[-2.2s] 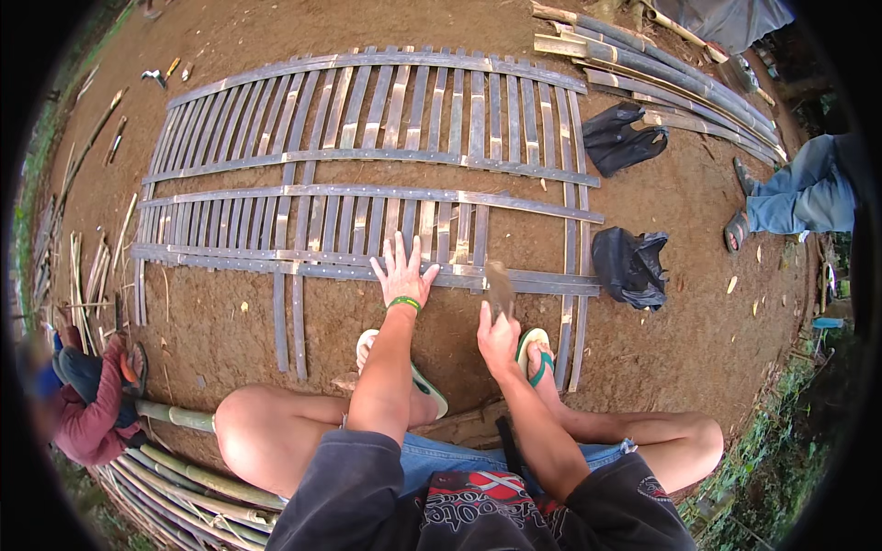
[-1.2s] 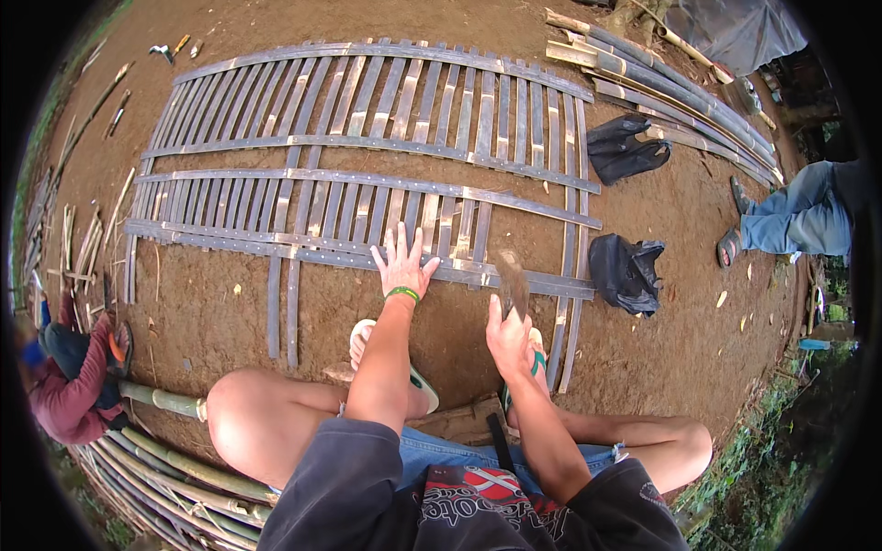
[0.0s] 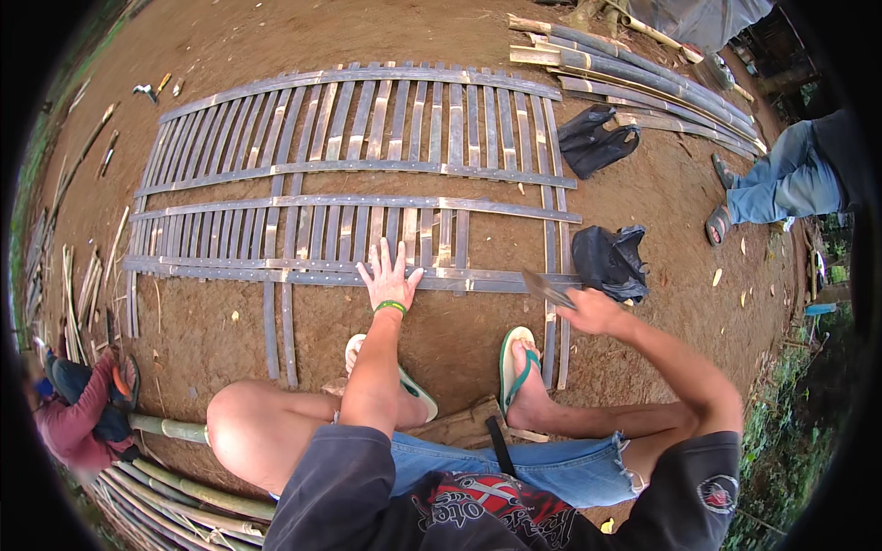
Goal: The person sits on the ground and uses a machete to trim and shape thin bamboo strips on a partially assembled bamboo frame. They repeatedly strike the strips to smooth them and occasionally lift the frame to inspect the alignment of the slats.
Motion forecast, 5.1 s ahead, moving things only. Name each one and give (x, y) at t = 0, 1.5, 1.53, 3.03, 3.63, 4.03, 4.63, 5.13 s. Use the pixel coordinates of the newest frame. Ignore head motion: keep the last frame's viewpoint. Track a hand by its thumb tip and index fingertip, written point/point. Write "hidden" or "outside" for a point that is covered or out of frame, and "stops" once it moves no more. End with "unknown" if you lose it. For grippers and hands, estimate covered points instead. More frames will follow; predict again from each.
hatchet with wooden handle: (554, 293) (610, 338) (610, 338) (610, 338) (605, 346) (607, 345) (490, 289) (484, 290)
left hand: (419, 271)/(399, 243) (423, 299)/(412, 269) (423, 299)/(412, 269) (458, 291)/(457, 286) unknown
right hand: (558, 313)/(570, 303) (616, 266)/(617, 267) (618, 264)/(619, 265) (467, 288)/(469, 284) (594, 361)/(614, 351) (602, 360)/(614, 351) (491, 311)/(496, 289) (486, 309)/(492, 290)

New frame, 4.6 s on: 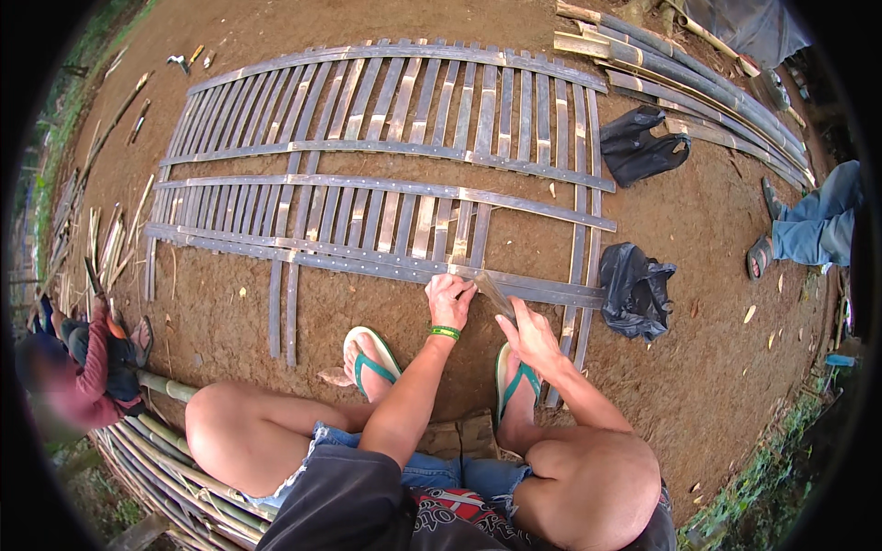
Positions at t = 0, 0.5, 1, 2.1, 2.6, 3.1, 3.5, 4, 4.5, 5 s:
hatchet with wooden handle: (499, 299) (494, 298) (510, 294) (513, 294) (507, 298) (556, 315) (556, 311) (554, 305) (552, 309) (546, 305)
small metal nail: (474, 282) (474, 283) (474, 282) hidden hidden hidden hidden (447, 278) (461, 281) (473, 283)
left hand: (474, 288)/(470, 286) (475, 289)/(471, 285) (473, 288)/(469, 283) (458, 272)/(443, 238) (452, 276)/(442, 244) (442, 379)/(455, 372) (448, 364)/(453, 360) (447, 282)/(445, 273) (460, 285)/(459, 278) (468, 286)/(468, 280)
right hand: (500, 320)/(510, 296) (496, 316)/(506, 296) (504, 311)/(513, 293) (504, 310)/(510, 304) (504, 313)/(511, 310) (549, 323)/(556, 315) (547, 323)/(551, 319) (540, 318)/(545, 311) (535, 321)/(541, 314) (530, 318)/(537, 311)

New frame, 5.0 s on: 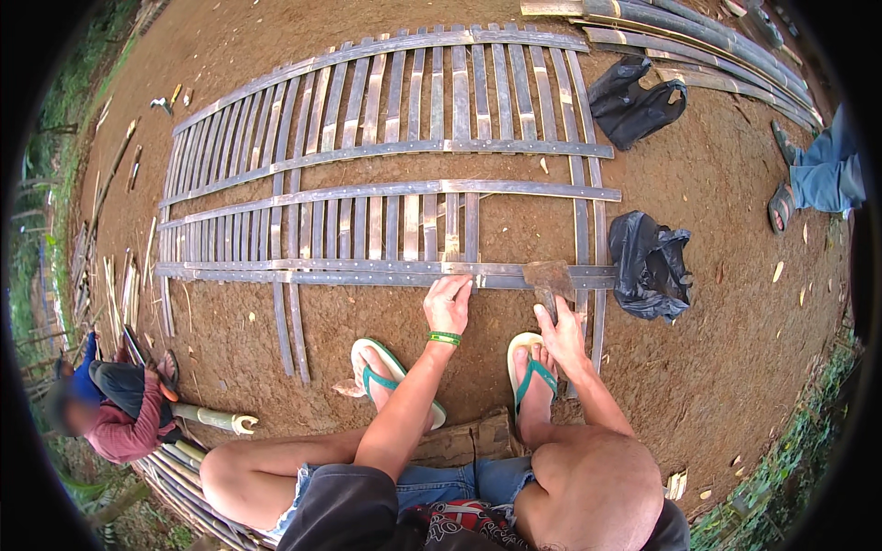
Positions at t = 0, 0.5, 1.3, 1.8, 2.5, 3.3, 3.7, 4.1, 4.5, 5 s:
hatchet with wooden handle: (549, 293) (496, 294) (494, 287) (508, 288) (506, 291) (494, 286) (482, 287) (482, 286) (491, 298) (507, 304)
left hand: (466, 283)/(465, 276) (468, 284)/(467, 278) (470, 284)/(466, 278) (455, 277)/(445, 260) unknown
right hand: (536, 308)/(545, 298) (499, 313)/(507, 294) (498, 304)/(509, 284) (513, 305)/(518, 284) (508, 308)/(510, 286) (499, 301)/(510, 288) (499, 303)/(510, 285) (495, 304)/(505, 283) (495, 309)/(509, 293) (519, 318)/(532, 307)

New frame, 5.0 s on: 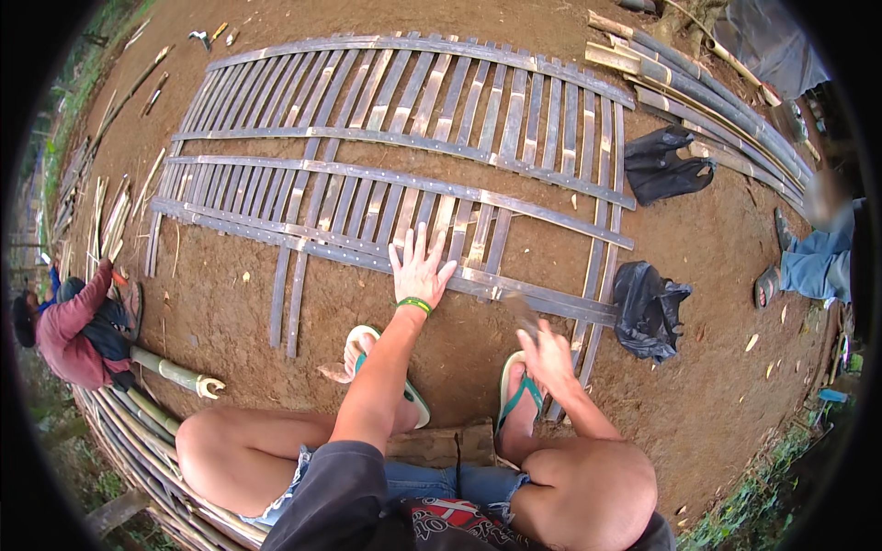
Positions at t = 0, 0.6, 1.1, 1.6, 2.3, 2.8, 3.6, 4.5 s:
hatchet with wooden handle: (526, 320) (623, 390) stops
small metal nail: hidden hidden hidden hidden hidden (533, 306) (455, 284) (466, 286)
left hand: (453, 264)/(441, 233) (458, 289)/(438, 241) (448, 294)/(431, 249) (436, 296)/(400, 254) (454, 295)/(436, 266) (527, 307)/(529, 304) (455, 285)/(453, 280) (464, 288)/(462, 283)
right hand: (524, 336)/(535, 328) (629, 393)/(643, 386) (633, 318)/(637, 310) (643, 316)/(645, 310) (646, 313)/(649, 302) (533, 313)/(543, 297) (602, 386)/(623, 376) (611, 401)/(626, 396)

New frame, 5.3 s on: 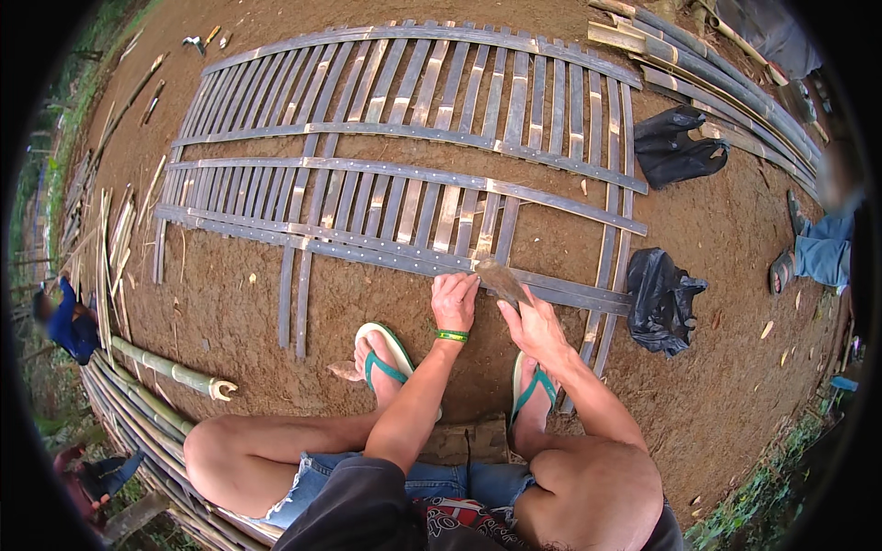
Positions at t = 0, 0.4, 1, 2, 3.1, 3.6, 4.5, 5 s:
hatchet with wooden handle: (507, 289) (502, 295) (514, 291) (524, 292) (501, 288) (526, 293) (522, 304) (500, 273)
left hand: (475, 283)/(475, 276) (476, 283)/(475, 276) (453, 255)/(435, 225) (455, 256)/(442, 226) (454, 254)/(443, 224) unknown
right hand: (502, 306)/(511, 283) (499, 306)/(507, 284) (506, 305)/(511, 279) (518, 297)/(516, 305) (498, 295)/(503, 275) (510, 303)/(515, 280) (501, 311)/(510, 290) (503, 292)/(511, 272)

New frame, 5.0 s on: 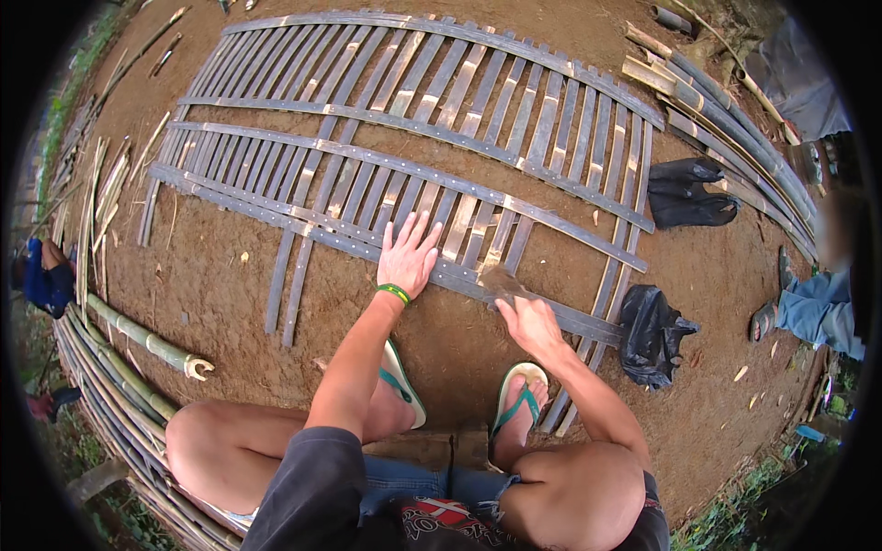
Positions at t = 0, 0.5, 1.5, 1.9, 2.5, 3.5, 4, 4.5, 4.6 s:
hatchet with wooden handle: (509, 291) (498, 310) (524, 292) (531, 305) (625, 422) (637, 426) stops
small metal nail: hidden hidden hidden hidden hidden hidden (630, 342) (530, 332) (517, 328)
left hand: (436, 249)/(442, 221) (434, 247)/(439, 219) (435, 248)/(438, 219) (429, 246)/(433, 218) (430, 248)/(428, 216) (521, 291)/(518, 259) (594, 351)/(597, 334) (514, 313)/(514, 310) (482, 306)/(481, 301)
right hand: (504, 307)/(515, 289) (491, 318)/(506, 307) (513, 298)/(524, 296) (509, 314)/(522, 307) (610, 422)/(627, 419) (645, 340)/(645, 337) (630, 351)/(632, 348) (536, 338)/(535, 333) (520, 333)/(520, 328)

